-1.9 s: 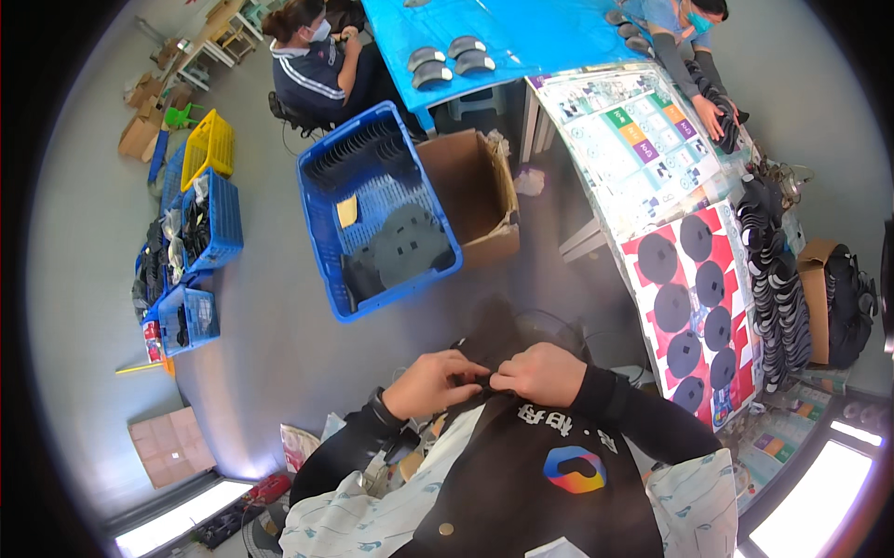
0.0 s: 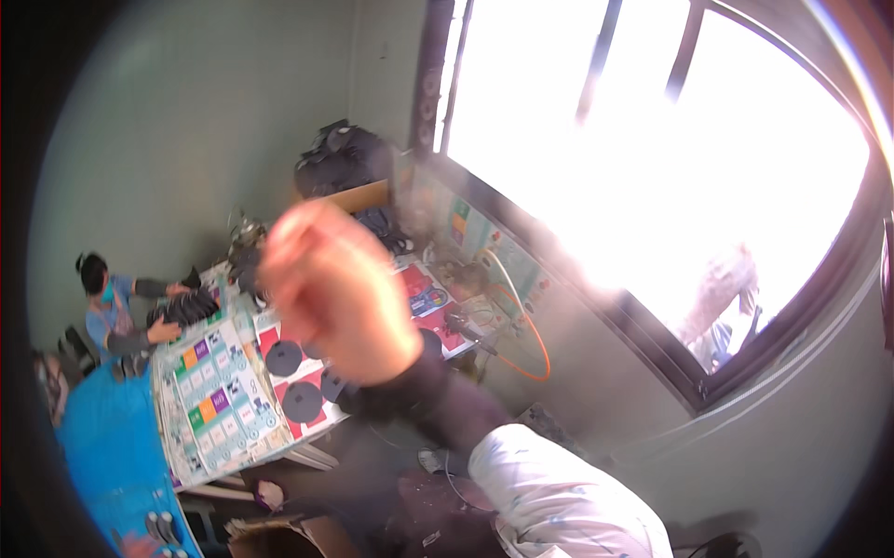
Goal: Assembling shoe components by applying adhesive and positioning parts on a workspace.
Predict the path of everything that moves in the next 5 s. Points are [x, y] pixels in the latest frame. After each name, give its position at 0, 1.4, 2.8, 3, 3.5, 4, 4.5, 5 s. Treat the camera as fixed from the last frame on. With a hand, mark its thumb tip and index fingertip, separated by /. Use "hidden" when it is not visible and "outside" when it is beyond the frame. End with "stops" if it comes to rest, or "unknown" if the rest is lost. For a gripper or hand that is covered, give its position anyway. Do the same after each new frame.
adhesive spray gun: [460, 326] [460, 326] [460, 326] [460, 326] [460, 326] [460, 326] [464, 332] [440, 321]
right hand: [303, 240]/[284, 242] outside/[227, 532] [410, 349]/[407, 356] [388, 352]/[383, 362] [380, 323]/[370, 328] [407, 315]/[402, 316] [471, 344]/[473, 324] [440, 331]/[435, 324]

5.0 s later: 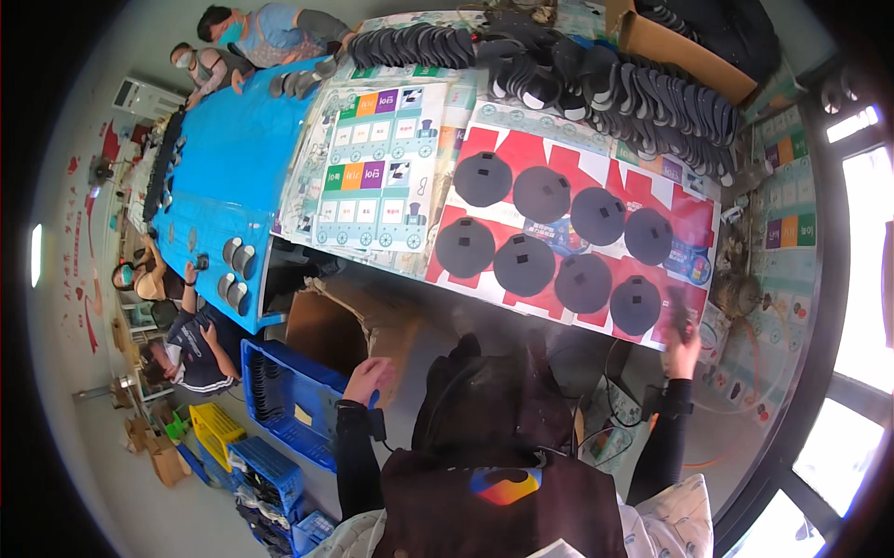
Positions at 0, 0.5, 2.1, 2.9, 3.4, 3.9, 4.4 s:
adhesive spray gun: [680, 315] [493, 250] [498, 265] [534, 288] [565, 280] [594, 304] [613, 306]
left hand: [383, 358]/[388, 358] [353, 338]/[359, 338] [345, 346]/[351, 344] [361, 328]/[367, 328] [361, 343]/[367, 342] [363, 340]/[368, 338] [281, 336]/[288, 321]
right hand: [670, 326]/[674, 311] [495, 262]/[503, 256] [502, 272]/[508, 263] [545, 294]/[547, 285] [563, 291]/[569, 284] [593, 315]/[597, 305] [619, 315]/[619, 311]

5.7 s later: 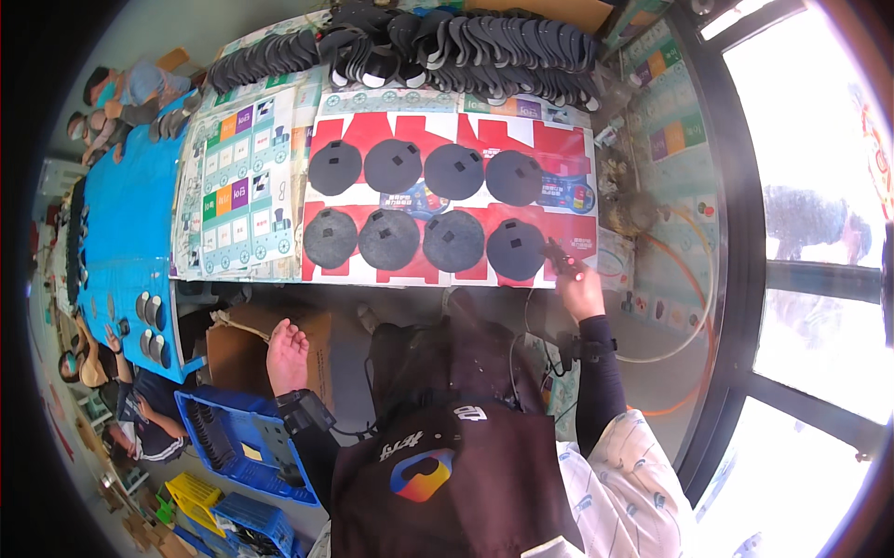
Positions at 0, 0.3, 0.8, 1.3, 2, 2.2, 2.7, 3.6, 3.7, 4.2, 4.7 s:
adhesive spray gun: [562, 259] [562, 263] [553, 281] [550, 274] [553, 193] [537, 192] [568, 189] [504, 167] [489, 170] [500, 167] [510, 186]
left hand: [281, 325]/[286, 317] [284, 310]/[291, 302] [287, 314]/[293, 306] [289, 311]/[294, 303] [252, 322]/[258, 314] [251, 318]/[257, 310] [248, 310]/[255, 302] [239, 317]/[247, 310] [238, 319]/[246, 312] unknown
right hand: [560, 273]/[559, 266] [559, 274]/[558, 266] [560, 288]/[559, 283] [552, 290]/[552, 282] [552, 198]/[554, 191] [543, 198]/[545, 190] [564, 196]/[565, 196] [498, 179]/[501, 177] [492, 181]/[496, 177] [499, 176]/[500, 169] [505, 193]/[509, 192]

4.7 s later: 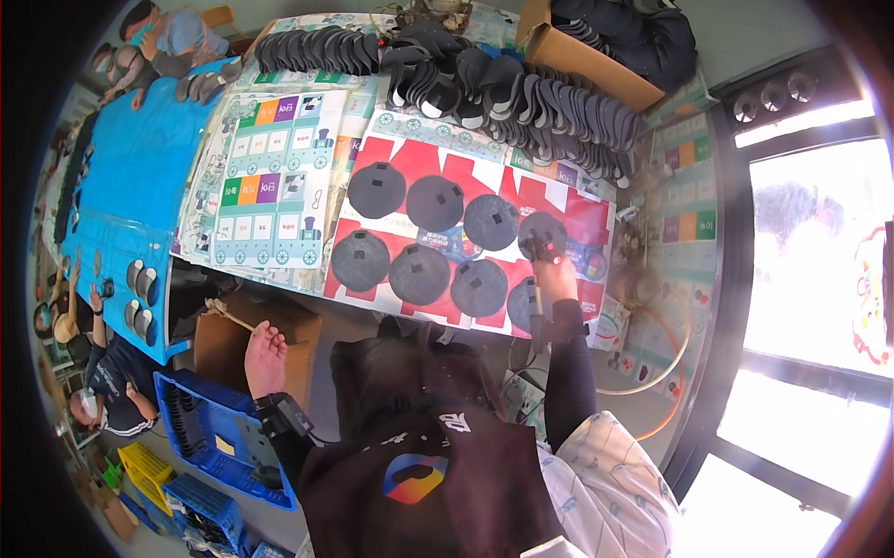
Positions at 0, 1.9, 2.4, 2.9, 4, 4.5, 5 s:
adhesive spray gun: [542, 250] [487, 227] [463, 217] [466, 199] [470, 203] [399, 187] [421, 191]
left hand: [259, 327]/[266, 320] [169, 468]/[182, 458] [273, 351]/[271, 347] [259, 338]/[258, 333] [258, 339]/[256, 334] [257, 347]/[255, 344] [271, 311]/[273, 305]
right hand: [537, 256]/[539, 254] [489, 234]/[486, 227] [473, 225]/[474, 224] [477, 212]/[479, 208] [472, 215]/[476, 210] [408, 194]/[411, 187] [425, 197]/[427, 186]

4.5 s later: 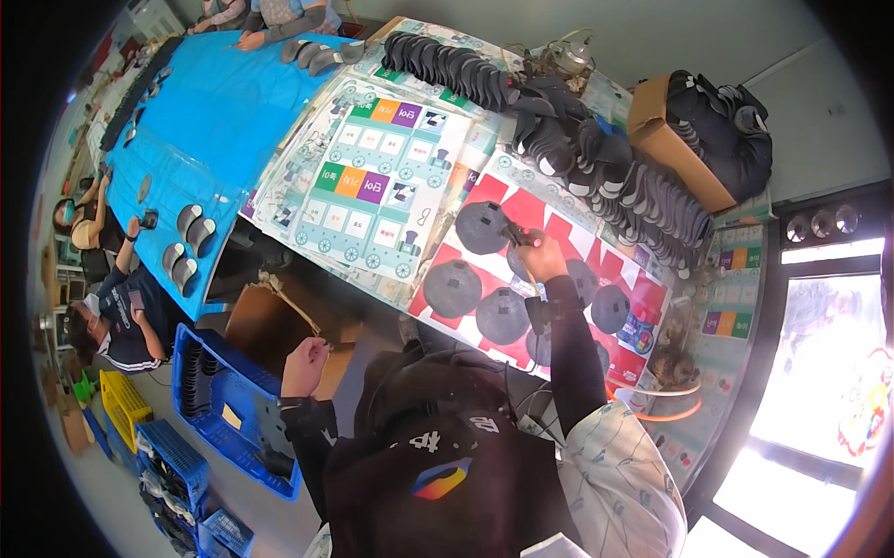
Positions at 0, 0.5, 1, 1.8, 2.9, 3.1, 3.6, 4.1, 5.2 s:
adhesive spray gun: [518, 236] [533, 244] [519, 244] [562, 310] [634, 384] stops
left hand: [325, 343]/[322, 338] [343, 309]/[344, 303] [376, 273]/[377, 270] [330, 281]/[327, 276] [422, 264]/[425, 253] [403, 260]/[408, 248] [443, 269]/[451, 253] [458, 275]/[463, 263] [458, 286]/[459, 283]
right hand: [521, 244]/[523, 237] [534, 250]/[534, 240] [523, 259]/[525, 251] [558, 321]/[562, 310] [546, 367]/[544, 364] [523, 355]/[521, 355] [528, 348]/[527, 346] [519, 300]/[520, 294] [515, 297]/[515, 295]

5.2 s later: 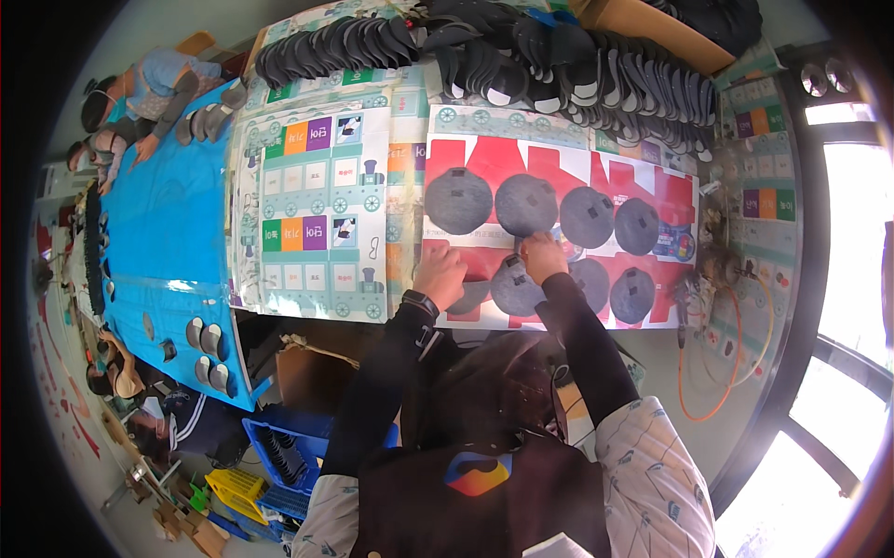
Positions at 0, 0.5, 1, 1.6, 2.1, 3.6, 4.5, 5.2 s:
dark round fabric piece: [462, 289] [463, 290] [386, 297] [285, 281] [289, 272] stops
dark round fabric piece: [518, 286] [518, 285] [516, 310] [318, 277] [353, 274] [341, 277] stops
dark round fabric piece: [458, 202] [458, 202] [458, 202] [458, 202] [458, 202] [459, 205] [437, 200] [289, 213]
dark round fabric piece: [525, 205] [525, 205] [525, 205] [525, 205] [525, 205] [522, 208] [527, 200] [328, 190]
left hand: [457, 277]/[457, 274] [454, 279]/[453, 278] [357, 291]/[352, 280] [280, 294]/[277, 294] [281, 293]/[272, 287] [460, 167]/[459, 167] [381, 201]/[376, 192] [271, 226]/[268, 223]
right hand: [526, 252]/[525, 250] [525, 249]/[528, 247] [536, 286]/[539, 282] [362, 259]/[365, 256] [390, 298]/[401, 289] [553, 192]/[556, 195] [541, 208]/[541, 209] [378, 188]/[381, 189]

